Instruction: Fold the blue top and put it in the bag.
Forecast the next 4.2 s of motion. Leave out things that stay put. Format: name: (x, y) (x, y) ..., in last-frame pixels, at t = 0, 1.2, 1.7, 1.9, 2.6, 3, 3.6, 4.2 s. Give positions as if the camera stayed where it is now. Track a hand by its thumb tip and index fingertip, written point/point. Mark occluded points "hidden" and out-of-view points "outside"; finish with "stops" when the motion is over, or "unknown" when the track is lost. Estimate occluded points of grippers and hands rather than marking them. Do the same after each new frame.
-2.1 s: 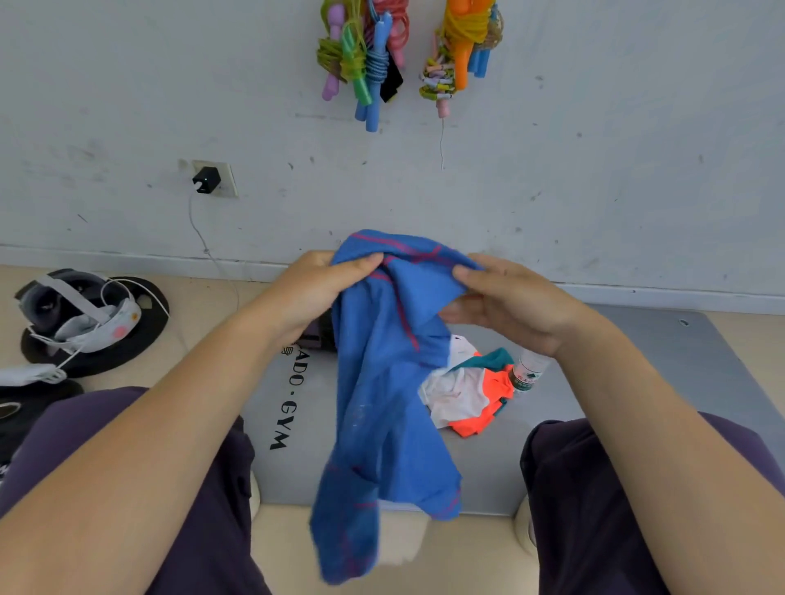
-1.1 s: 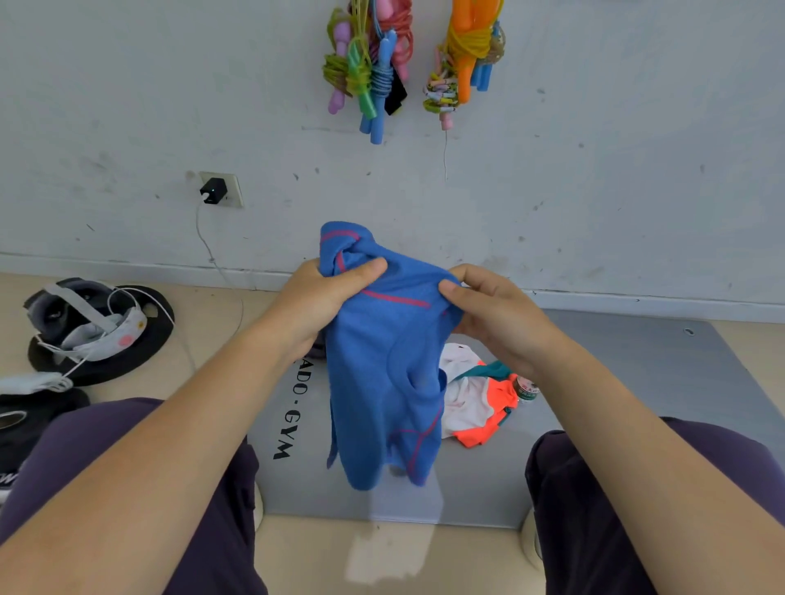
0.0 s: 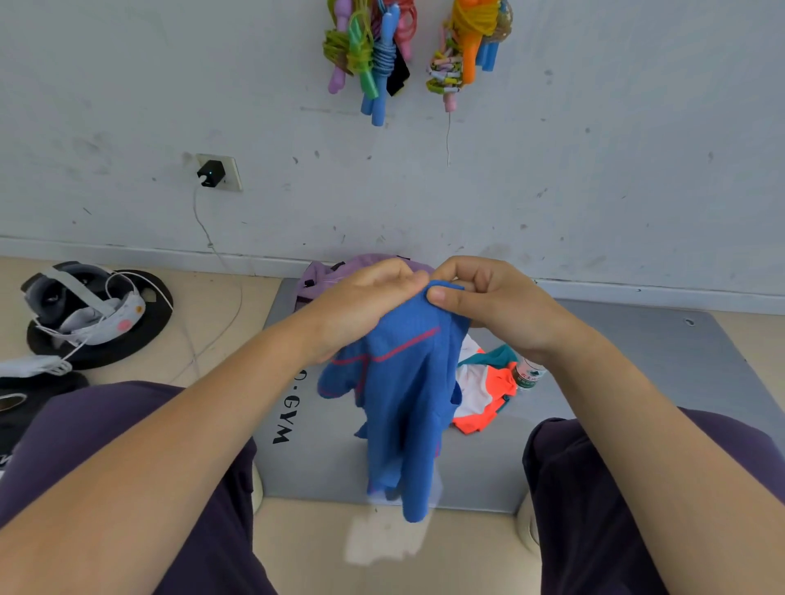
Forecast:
blue T-shirt with pink seams: (402, 380) (376, 363) (383, 355) (389, 368) (381, 367) (410, 363) (413, 368) (404, 363)
left hand: (429, 276)/(417, 307) (400, 252)/(397, 268) (413, 265)/(405, 229) (428, 296)/(401, 305) (410, 271)/(401, 263) (315, 271)/(300, 299) (334, 328)/(338, 316) (301, 254)/(302, 279)
right hand: (428, 291)/(428, 297) (437, 301)/(430, 279) (441, 281)/(444, 288) (428, 294)/(428, 299) (429, 291)/(436, 304) (516, 256)/(508, 265) (525, 252)/(519, 268) (516, 269)/(508, 283)

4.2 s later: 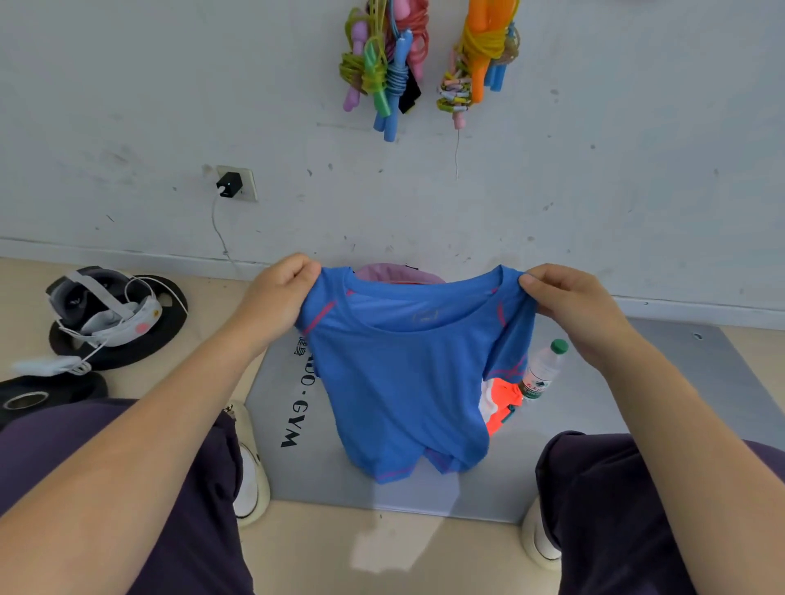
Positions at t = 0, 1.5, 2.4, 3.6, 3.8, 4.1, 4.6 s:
blue T-shirt with pink seams: (411, 368) (436, 415) (392, 490) (399, 502) (400, 499) (398, 500) (390, 497)
left hand: (316, 263)/(316, 286) (344, 283)/(306, 306) (342, 405)/(331, 409) (394, 488)/(384, 449) (392, 489)/(383, 450) (394, 488)/(386, 451) (333, 465)/(323, 475)
right hand: (520, 280)/(512, 293) (525, 338)/(504, 354) (446, 411)/(455, 408) (454, 464)/(464, 459) (456, 458)/(467, 460) (462, 470)/(467, 478) (455, 474)/(458, 482)

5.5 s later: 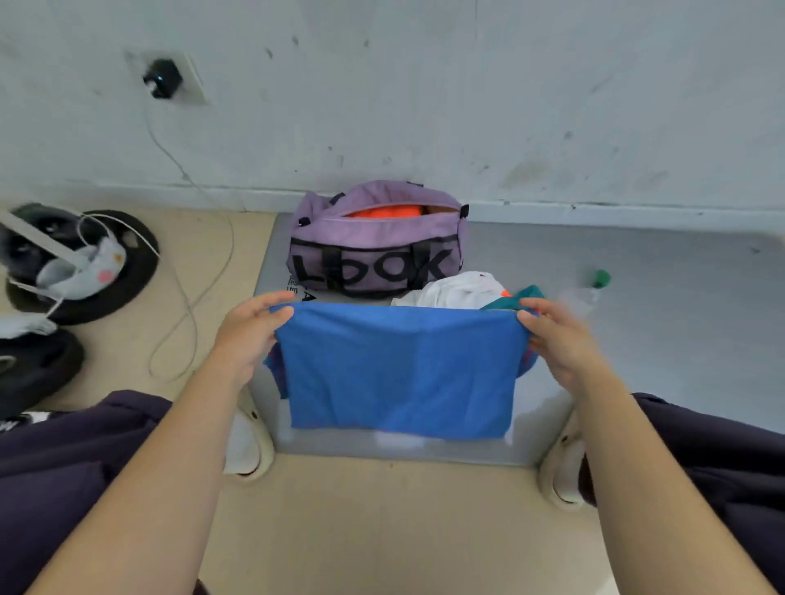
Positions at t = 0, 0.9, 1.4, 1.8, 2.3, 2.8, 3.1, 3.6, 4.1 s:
blue T-shirt with pink seams: (402, 366) (418, 338) (417, 256) (411, 357) (408, 398) (407, 413) (404, 411) (402, 406) (403, 405)
left hand: (289, 313)/(293, 295) (248, 258)/(244, 262) (259, 211)/(252, 222) (321, 395)/(319, 394) (316, 457)/(313, 462) (348, 386)/(341, 373) (335, 364)/(329, 355) (329, 350)/(325, 354) (351, 350)/(342, 344)
right hand: (519, 316)/(519, 304) (601, 252)/(603, 260) (575, 233)/(585, 243) (501, 405)/(508, 401) (497, 452)/(504, 458) (470, 376)/(471, 374) (462, 357)/(466, 348) (463, 346)/(472, 344) (442, 343)/(463, 353)

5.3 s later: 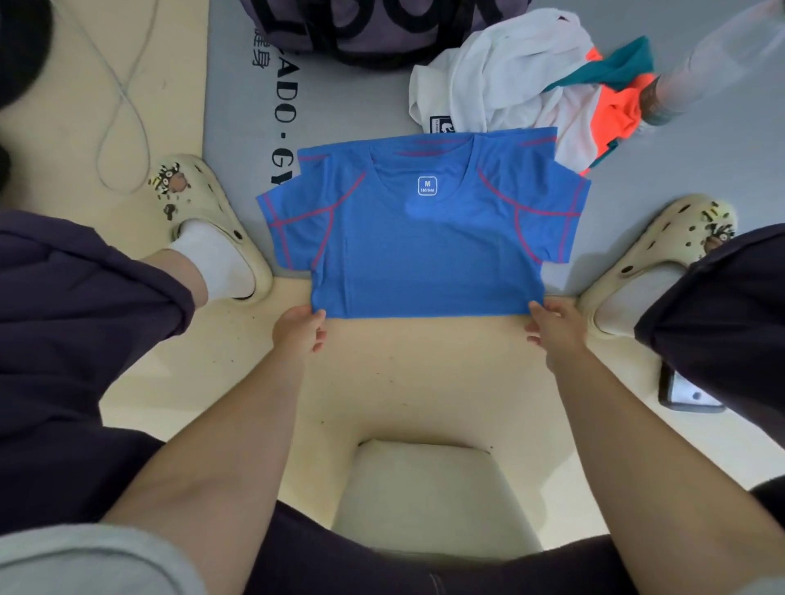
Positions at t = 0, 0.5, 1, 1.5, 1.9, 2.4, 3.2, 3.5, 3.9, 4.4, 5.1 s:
blue T-shirt with pink seams: (426, 233) (425, 233) (488, 151) hidden hidden hidden outside (444, 186) (418, 10) (409, 206) (409, 213)
white, orange and teal garment: (534, 86) (534, 86) (534, 86) (534, 86) (534, 86) (534, 86) (534, 86) (534, 86) (534, 86) (534, 86) (569, 76)
left hand: (322, 311)/(318, 310) (324, 304)/(312, 309) (422, 105)/(432, 42) unknown
right hand: (532, 302)/(537, 307) (531, 305)/(542, 307) (551, 62)/(574, 33) unknown

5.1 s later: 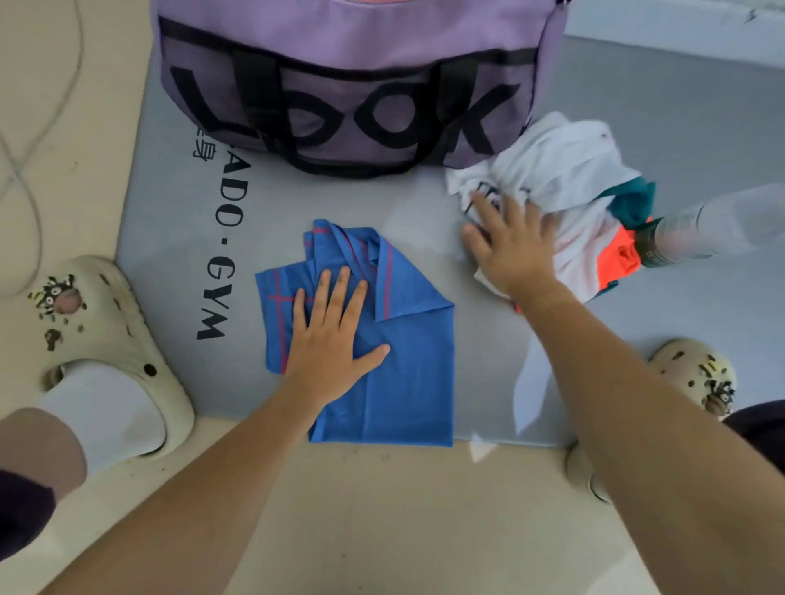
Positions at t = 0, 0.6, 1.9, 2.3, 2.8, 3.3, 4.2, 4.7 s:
blue T-shirt with pink seams: (374, 343) (378, 325) (381, 318) (383, 319) (370, 310) (379, 296) (377, 305) (382, 301)
white, orange and teal garment: (558, 209) (577, 194) stops
left hand: (384, 343)/(356, 282) (386, 340)/(352, 281) (318, 226)/(317, 210) (332, 269)/(312, 265) (337, 318)/(316, 288) (315, 351)/(294, 351) (270, 336)/(263, 346) (290, 328)/(270, 341)
right hand: (471, 229)/(481, 195) (471, 237)/(476, 241) (431, 221)/(444, 216) (356, 226)/(363, 201) (355, 292)/(354, 253) (378, 309)/(390, 265) (379, 341)/(417, 314) (330, 339)/(347, 285)

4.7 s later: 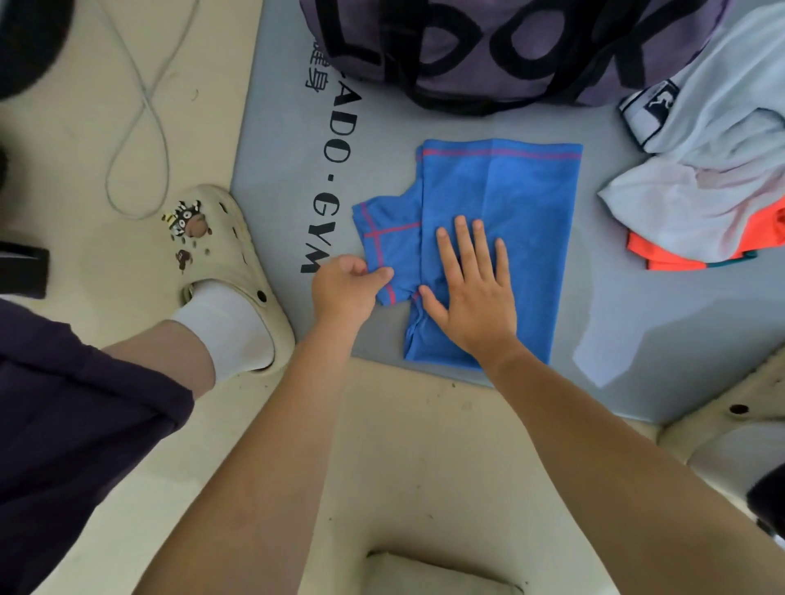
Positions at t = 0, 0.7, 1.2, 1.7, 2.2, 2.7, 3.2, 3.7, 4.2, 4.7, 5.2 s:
blue T-shirt with pink seams: (485, 252) (485, 253) (488, 256) (487, 252) (491, 255) (486, 253) (484, 271) (499, 263) (480, 228) (484, 232) (478, 244)
left hand: (387, 270)/(370, 280) (381, 247)/(372, 254) (391, 241)/(393, 230) (385, 248)/(368, 262) (449, 259)/(457, 210) (419, 283)/(406, 290) (417, 355)/(407, 365) (445, 253)/(445, 246) (421, 169)/(406, 170) (424, 241)/(415, 242) (417, 222)/(402, 240)
right hand: (425, 285)/(449, 231) (433, 265)/(449, 233) (444, 241)/(462, 259) (424, 270)/(445, 221) (472, 228)/(464, 261) (493, 274)/(508, 280) (534, 381)/(542, 392) (582, 264)/(579, 250) (569, 189)/(574, 193) (543, 267)/(553, 282) (544, 223)/(557, 237)

